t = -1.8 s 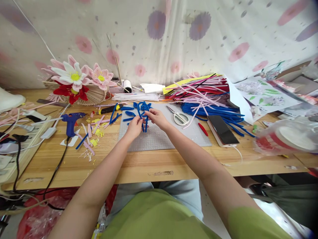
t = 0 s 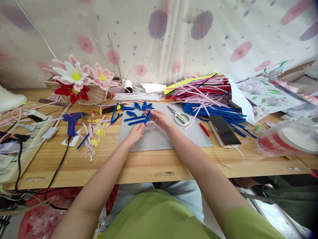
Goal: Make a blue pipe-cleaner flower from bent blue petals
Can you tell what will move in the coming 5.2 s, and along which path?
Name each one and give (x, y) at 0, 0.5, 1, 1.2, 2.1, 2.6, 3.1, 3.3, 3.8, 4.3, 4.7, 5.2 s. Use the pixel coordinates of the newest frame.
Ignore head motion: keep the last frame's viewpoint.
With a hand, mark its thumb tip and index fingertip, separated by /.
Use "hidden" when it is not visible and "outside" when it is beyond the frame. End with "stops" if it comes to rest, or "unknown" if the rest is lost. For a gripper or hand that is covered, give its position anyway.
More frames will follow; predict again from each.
white-handled scissors: (179, 116) (179, 116) (179, 116) (179, 116) (178, 116) (173, 110) (154, 123) (154, 119) (155, 118) (155, 119) (158, 120) (174, 114)
blue pipe cleaner: (147, 118) (147, 120) (147, 120) (146, 121) (138, 122) (139, 121) (140, 118) (143, 118) (146, 117) (145, 119) (140, 117) (150, 136)
folded blue pipe cleaner: (136, 122) (136, 122) (136, 122) (136, 122) (136, 122) (136, 122) (136, 122) (136, 122) (136, 122) (136, 122) (136, 122) (146, 119)
left hand: (146, 122)/(148, 127) (144, 126)/(146, 129) (144, 125)/(146, 129) (142, 123)/(144, 128) (135, 129)/(135, 127) (135, 125)/(136, 128) (136, 123)/(137, 124) (138, 124)/(140, 125) (141, 125)/(143, 126) (139, 126)/(141, 128) (135, 124)/(137, 126) (141, 123)/(141, 120)
right hand: (150, 111)/(148, 111) (150, 112)/(148, 114) (151, 113)/(149, 114) (150, 112)/(148, 114) (178, 120)/(183, 113) (171, 112)/(171, 114) (156, 114)/(148, 131) (158, 111)/(146, 126) (161, 107)/(148, 121) (157, 112)/(151, 122) (159, 114)/(155, 126) (175, 108)/(168, 117)

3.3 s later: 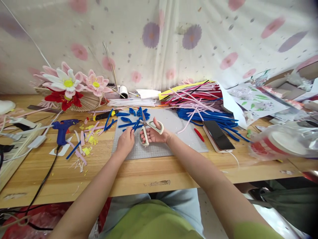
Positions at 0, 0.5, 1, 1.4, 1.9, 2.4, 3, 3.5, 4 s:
white-handled scissors: (148, 127) (149, 125) (148, 126) (152, 127) (167, 120) (162, 122) (151, 114) stops
blue pipe cleaner: (137, 124) (140, 124) (139, 125) (134, 123) (145, 144) stops
folded blue pipe cleaner: (131, 129) (131, 129) (131, 129) (131, 129) (141, 126) (140, 120) (141, 133) (137, 130) (133, 130)
left hand: (133, 131)/(135, 131) (135, 132)/(138, 132) (134, 133)/(136, 135) (129, 131)/(132, 133) (136, 129)/(136, 126) (131, 125)/(132, 126) (134, 124)/(133, 127) (145, 126)/(139, 125) (140, 121)/(138, 125)
right hand: (153, 117)/(141, 133) (156, 114)/(142, 127) (152, 118)/(146, 129) (154, 120)/(150, 132) (169, 114)/(163, 124) (158, 119)/(158, 124) (141, 121)/(149, 117) (141, 122)/(146, 116) (143, 117)/(147, 115)

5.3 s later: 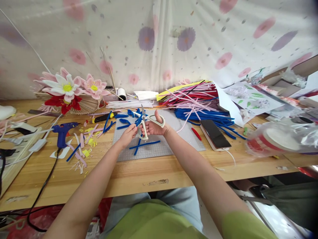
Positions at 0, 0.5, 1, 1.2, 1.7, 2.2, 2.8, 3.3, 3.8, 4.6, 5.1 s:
white-handled scissors: (147, 121) (147, 123) (151, 124) (164, 109) (161, 115) (150, 123) (141, 127) (142, 122) (145, 123) (146, 123) (153, 123)
folded blue pipe cleaner: (138, 122) (138, 122) (135, 123) (140, 134) (134, 138) stops
folded blue pipe cleaner: (123, 127) (123, 127) (123, 127) (123, 127) (135, 124) (131, 118) (129, 118) (135, 121) (139, 118) (141, 119) (136, 118)
left hand: (141, 126)/(135, 130) (141, 128)/(135, 132) (134, 130)/(132, 134) (136, 136)/(137, 135) (132, 126)/(132, 126) (127, 124)/(129, 126) (126, 122)/(128, 124) (133, 127)/(135, 128) (138, 122)/(138, 124) (137, 124)/(139, 127) (134, 124)/(134, 125)
right hand: (150, 111)/(141, 126) (152, 112)/(144, 127) (154, 113)/(149, 129) (167, 103)/(161, 112) (155, 119)/(159, 120) (146, 122)/(149, 126) (142, 117)/(138, 136) (146, 112)/(136, 127) (150, 112)/(140, 128) (151, 113)/(142, 127) (152, 117)/(150, 129)

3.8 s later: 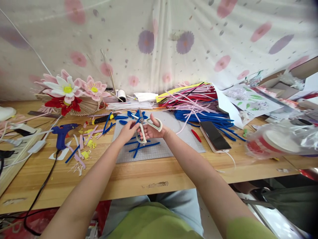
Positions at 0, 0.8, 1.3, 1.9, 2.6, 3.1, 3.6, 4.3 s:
white-handled scissors: (145, 125) (146, 125) (153, 124) (165, 123) (167, 127) stops
bunch of long blue pipe cleaners: hidden hidden hidden hidden hidden (190, 116) (170, 120) (153, 136)
left hand: (138, 124)/(138, 126) (137, 126)/(138, 129) (133, 126)/(134, 127) (133, 134)/(141, 132) (139, 137)/(143, 131) (139, 137)/(142, 128) (138, 135)/(140, 127) (130, 135)/(128, 130)
right hand: (149, 114)/(140, 130) (151, 115)/(142, 128) (152, 118)/(150, 131) (166, 125)/(169, 123) (174, 120)/(172, 118) (181, 118)/(179, 116) (160, 119)/(157, 118) (143, 139)/(141, 127)

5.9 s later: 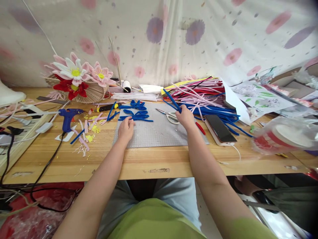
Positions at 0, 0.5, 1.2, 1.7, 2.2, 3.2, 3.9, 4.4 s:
bunch of long blue pipe cleaners: (175, 105) (155, 121) (133, 110) (151, 120) (180, 112) (181, 115) (178, 115) (178, 115)
long blue pipe cleaner: hidden hidden hidden hidden (132, 95) (153, 106) (140, 101) (136, 108)
left hand: (133, 120)/(133, 118) (136, 125)/(139, 122) (132, 117)/(134, 121) (141, 126)/(141, 132) (129, 116)/(132, 121) (137, 120)/(138, 127) (135, 117)/(137, 122) (138, 121)/(141, 123)
right hand: (177, 111)/(178, 109) (145, 123)/(145, 121) (190, 114)/(190, 110) (155, 117)/(150, 111) (185, 115)/(184, 110) (173, 110)/(182, 104) (148, 108)/(142, 113) (134, 119)/(134, 120)

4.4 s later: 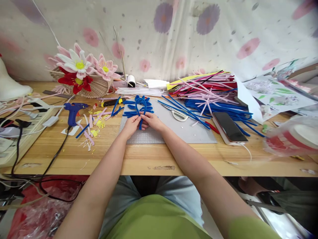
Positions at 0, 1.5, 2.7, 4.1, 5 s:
long blue pipe cleaner: (141, 103) (141, 105) (150, 118) (149, 121) (142, 114)
left hand: (143, 117)/(145, 118) (148, 122)/(145, 120) (147, 130)/(146, 128) (148, 131)/(146, 127) (140, 121)/(137, 119)
right hand: (139, 115)/(139, 116) (139, 118)/(137, 111) (155, 107)/(154, 103) (155, 104)/(158, 106) (179, 117)/(180, 114)

